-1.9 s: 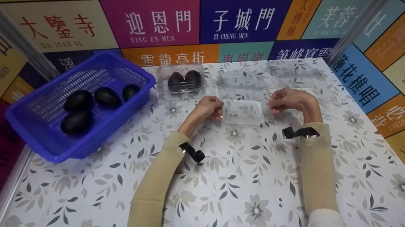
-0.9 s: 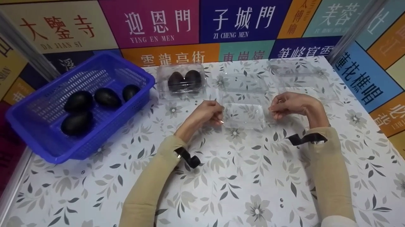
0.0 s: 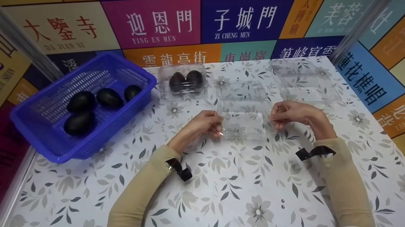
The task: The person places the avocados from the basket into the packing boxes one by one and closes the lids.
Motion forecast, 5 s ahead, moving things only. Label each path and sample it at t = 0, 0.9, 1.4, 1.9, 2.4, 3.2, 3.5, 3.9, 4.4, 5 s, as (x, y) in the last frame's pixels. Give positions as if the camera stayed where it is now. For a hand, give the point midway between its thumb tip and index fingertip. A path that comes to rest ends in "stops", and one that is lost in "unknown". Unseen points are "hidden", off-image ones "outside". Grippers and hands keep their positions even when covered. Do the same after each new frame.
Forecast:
clear plastic clamshell box: (244, 112) (241, 120) (237, 124) (235, 126) (229, 129) (215, 131) (210, 130) stops
left hand: (225, 119) (222, 129) (220, 134) (216, 139) (209, 143) (196, 145) (191, 144) (190, 144) (189, 145) (182, 137)
right hand: (274, 116) (273, 125) (271, 129) (268, 132) (262, 135) (248, 135) (243, 134) stops

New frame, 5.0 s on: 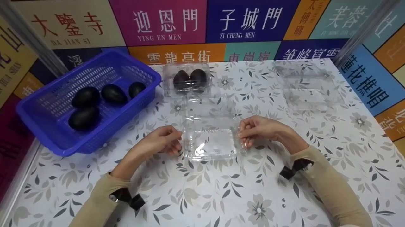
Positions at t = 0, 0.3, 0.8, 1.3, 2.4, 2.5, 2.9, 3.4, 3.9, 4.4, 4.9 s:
left hand: (185, 134) (181, 129) (169, 121) (152, 110) (108, 100) (104, 99) (95, 100) (85, 101) (87, 104) (90, 107) (99, 116)

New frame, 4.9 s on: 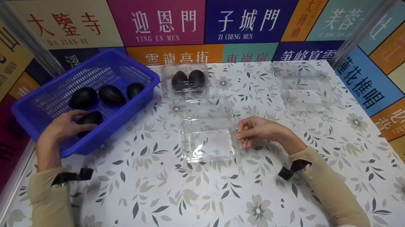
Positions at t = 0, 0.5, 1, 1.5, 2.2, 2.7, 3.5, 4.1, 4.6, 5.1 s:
dark avocado: (89, 122) (89, 122) (87, 121) (85, 114) (96, 107) (100, 105) (118, 106) (135, 111) (146, 115) (157, 120)
left hand: (96, 117) (96, 117) (93, 114) (89, 106) (99, 100) (103, 98) (121, 99) (139, 105) (151, 109) (163, 114)

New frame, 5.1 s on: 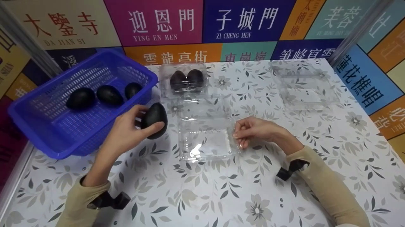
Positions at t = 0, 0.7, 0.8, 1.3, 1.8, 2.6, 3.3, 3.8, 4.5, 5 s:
dark avocado: (154, 120) (171, 127) (173, 128) (182, 133) (193, 135) (207, 141) (216, 141) (222, 141) stops
left hand: (161, 115) (178, 122) (180, 123) (189, 128) (200, 130) (215, 136) (222, 136) (227, 135) (225, 136) (223, 132)

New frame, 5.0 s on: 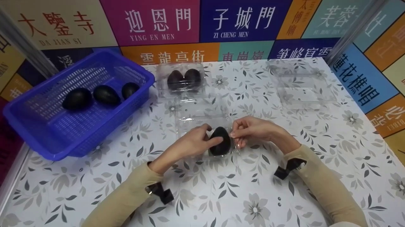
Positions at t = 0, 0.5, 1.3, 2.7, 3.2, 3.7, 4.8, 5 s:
left hand: (221, 132) (214, 119) (191, 98) (150, 77) (136, 75) (132, 75) (138, 80) (139, 82)

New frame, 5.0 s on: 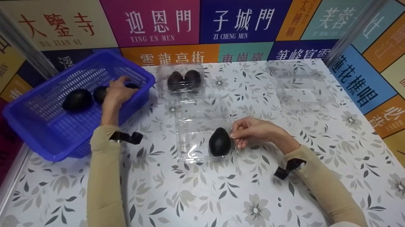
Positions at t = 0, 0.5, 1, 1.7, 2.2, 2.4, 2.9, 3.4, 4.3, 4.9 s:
dark avocado: (131, 89) (131, 90) (131, 89) (129, 83) (128, 79) (128, 77) (127, 75) (127, 72) (149, 77) (165, 85)
left hand: (139, 83) (137, 85) (137, 86) (137, 77) (136, 72) (134, 70) (133, 66) (132, 63) (154, 68) (172, 76)

